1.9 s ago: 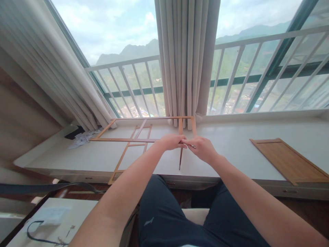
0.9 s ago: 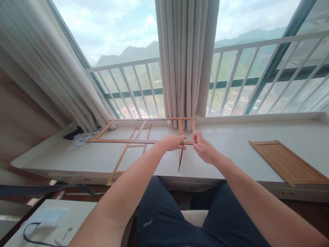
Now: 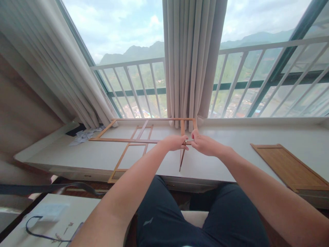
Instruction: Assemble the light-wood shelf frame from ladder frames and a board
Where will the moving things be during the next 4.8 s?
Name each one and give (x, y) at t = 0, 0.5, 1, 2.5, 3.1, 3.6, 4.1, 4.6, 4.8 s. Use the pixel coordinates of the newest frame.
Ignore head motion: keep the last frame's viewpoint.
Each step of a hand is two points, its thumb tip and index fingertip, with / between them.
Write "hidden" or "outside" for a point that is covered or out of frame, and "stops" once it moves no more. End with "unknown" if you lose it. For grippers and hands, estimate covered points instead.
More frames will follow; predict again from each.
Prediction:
left hand: (189, 150)/(187, 141) (189, 151)/(187, 140) (187, 150)/(186, 141) (188, 150)/(181, 148) (188, 150)/(181, 148) (188, 150)/(182, 146) (188, 150)/(184, 145) stops
right hand: (193, 143)/(192, 143) (192, 139)/(191, 140) (190, 137)/(189, 141) (187, 137)/(187, 142) stops

